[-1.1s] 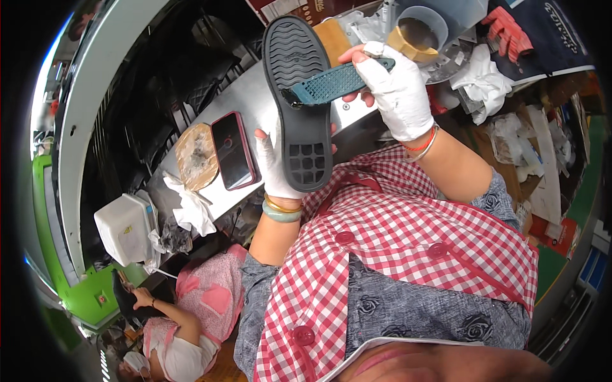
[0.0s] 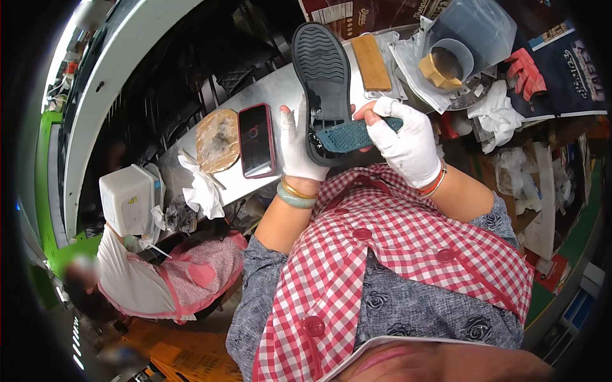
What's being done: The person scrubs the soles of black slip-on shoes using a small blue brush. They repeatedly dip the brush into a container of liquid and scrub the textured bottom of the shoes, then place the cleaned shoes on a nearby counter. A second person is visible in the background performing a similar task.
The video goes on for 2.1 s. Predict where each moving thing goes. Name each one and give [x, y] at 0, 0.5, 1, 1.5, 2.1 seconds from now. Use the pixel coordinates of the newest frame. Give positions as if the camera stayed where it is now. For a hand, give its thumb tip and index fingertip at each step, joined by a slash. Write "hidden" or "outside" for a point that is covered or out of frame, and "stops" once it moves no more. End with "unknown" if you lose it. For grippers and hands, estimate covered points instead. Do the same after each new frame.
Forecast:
black slip-on shoe: [324, 94] [340, 105] [342, 150] [350, 165] [346, 148]
small blue brush: [356, 135] [354, 146] [331, 156] [317, 167] [383, 143]
left hand: [279, 108]/[320, 89] [283, 105]/[337, 95] [296, 105]/[349, 110] [316, 132]/[342, 118] [297, 106]/[335, 121]
right hand: [365, 114]/[359, 119] [359, 125]/[353, 131] [323, 138]/[328, 144] [309, 153]/[313, 154] [409, 121]/[402, 124]

